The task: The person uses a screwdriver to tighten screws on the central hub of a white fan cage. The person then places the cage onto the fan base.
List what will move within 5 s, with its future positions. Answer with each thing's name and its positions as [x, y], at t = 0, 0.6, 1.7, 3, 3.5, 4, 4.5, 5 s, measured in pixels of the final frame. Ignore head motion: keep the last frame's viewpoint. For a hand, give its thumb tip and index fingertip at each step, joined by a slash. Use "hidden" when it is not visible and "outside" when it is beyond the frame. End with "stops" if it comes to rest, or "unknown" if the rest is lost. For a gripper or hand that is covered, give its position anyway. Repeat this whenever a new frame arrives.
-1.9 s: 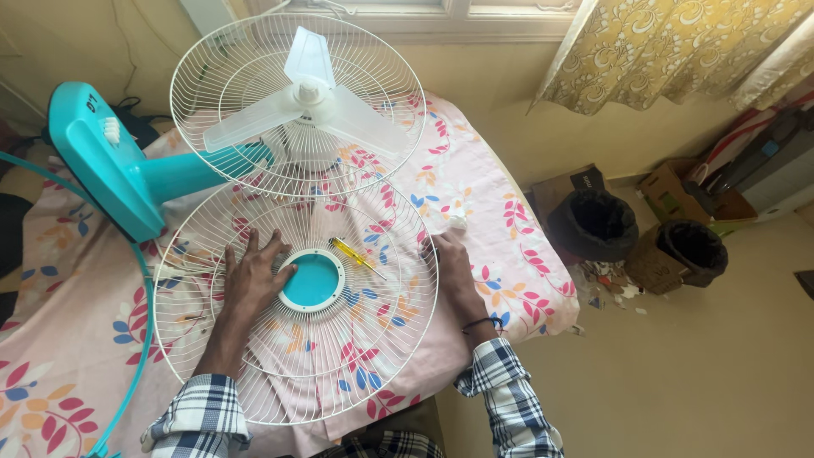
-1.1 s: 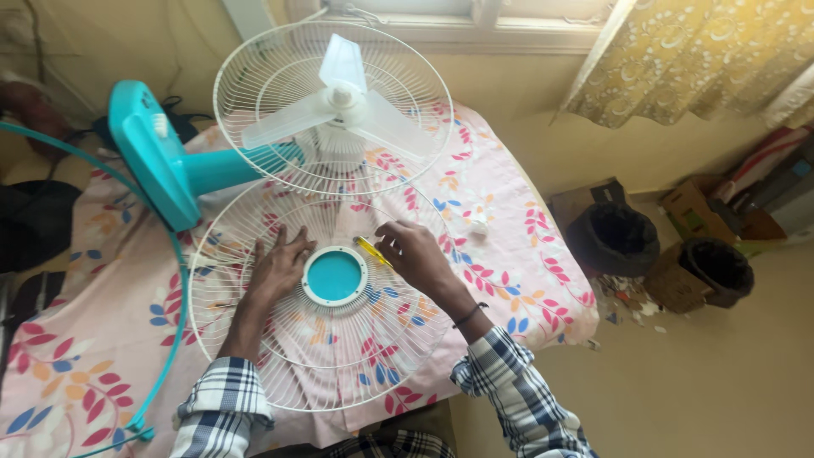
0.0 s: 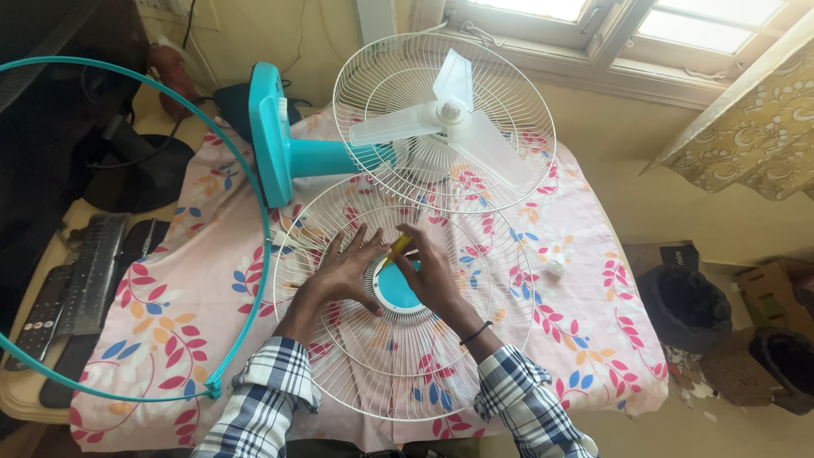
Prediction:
yellow-handled screwdriver: [394, 252] [397, 258] [388, 263] [387, 260] [380, 261] [386, 260] [385, 267] [394, 267]
right hand: [395, 255]/[399, 225] [402, 258]/[404, 235] [392, 261]/[388, 244] [380, 268]/[391, 232] [377, 269]/[376, 244] [380, 268]/[386, 253] [384, 259]/[388, 249] [400, 260]/[407, 244]

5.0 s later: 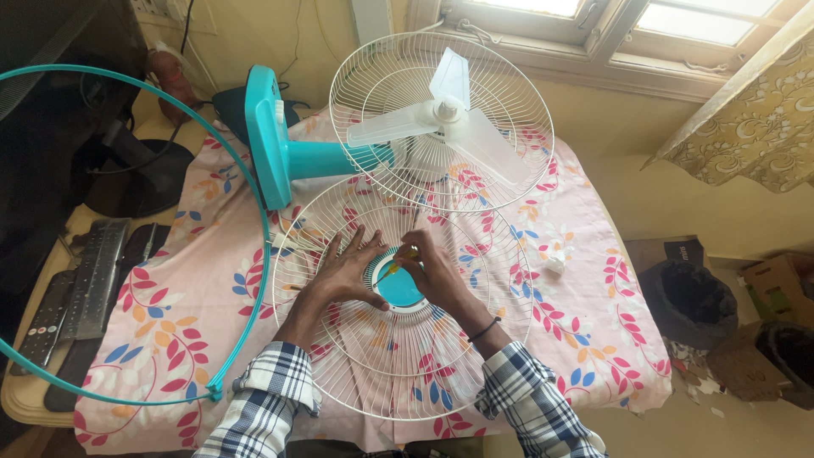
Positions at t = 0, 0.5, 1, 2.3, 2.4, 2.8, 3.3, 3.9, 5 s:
right hand: [399, 258]/[405, 243] [400, 263]/[399, 251] [394, 265]/[390, 258] [381, 258]/[386, 250] [387, 257]/[391, 247] [385, 275]/[385, 266] [387, 257]/[400, 251] [394, 260]/[397, 241] [392, 261]/[394, 245]

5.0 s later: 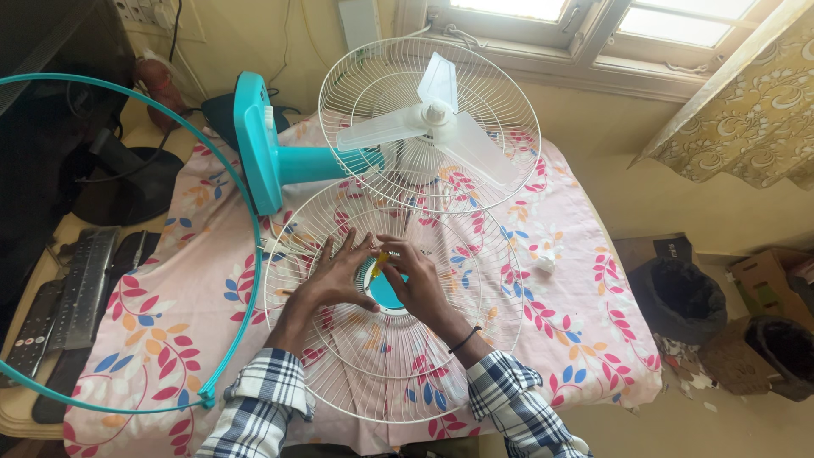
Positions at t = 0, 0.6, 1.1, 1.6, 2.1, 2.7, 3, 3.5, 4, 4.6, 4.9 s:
left hand: [372, 314]/[377, 249] [345, 264]/[366, 251] [353, 268]/[365, 255] stops

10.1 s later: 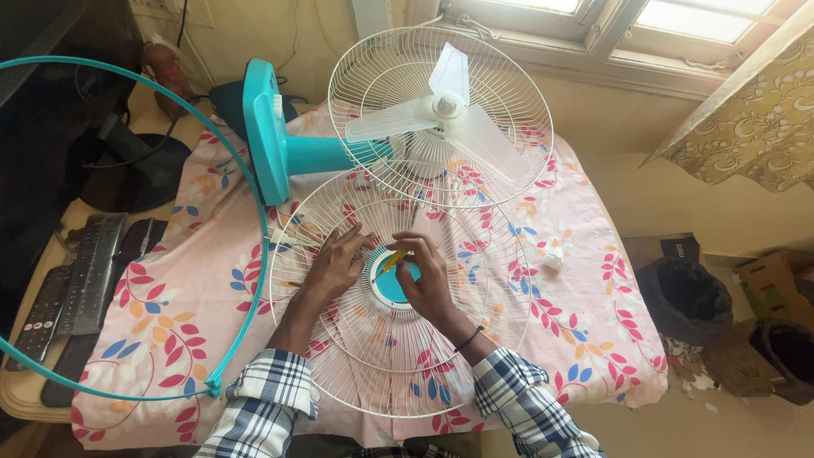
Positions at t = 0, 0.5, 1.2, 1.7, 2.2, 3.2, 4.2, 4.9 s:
right hand: [401, 258]/[396, 245] [388, 264]/[392, 245] [385, 268]/[386, 252] [396, 260]/[394, 244] [389, 261]/[395, 247] [401, 260]/[401, 244] stops

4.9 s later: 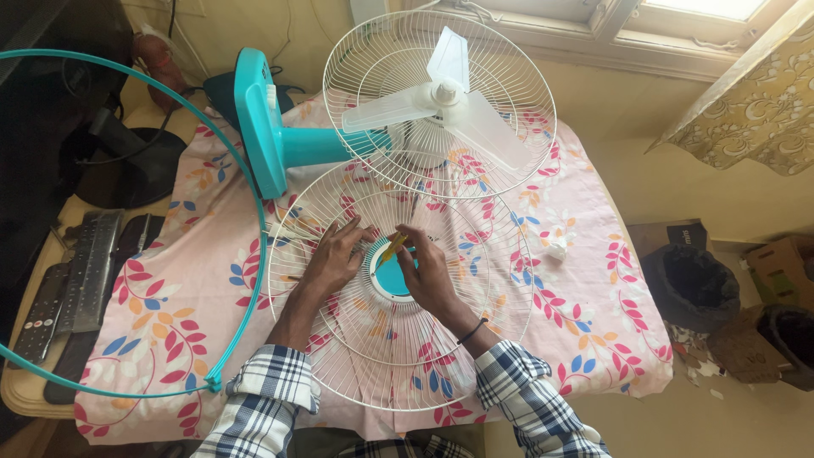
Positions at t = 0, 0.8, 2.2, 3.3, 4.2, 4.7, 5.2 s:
yellow-handled screwdriver: [392, 248] [408, 242] [514, 271] stops
small metal screw: hidden [374, 268] [374, 268] [366, 273] [428, 240] [547, 271] [527, 271]
left hand: [360, 253]/[371, 241] [363, 249]/[371, 241] [357, 252]/[372, 238] [354, 258]/[370, 246] [380, 278]/[370, 241] stops
right hand: [398, 249]/[398, 230] [424, 244]/[417, 220] [531, 280]/[537, 281] [375, 282]/[369, 272] [437, 243]/[439, 239] [557, 256]/[560, 253] [529, 272]/[530, 266]

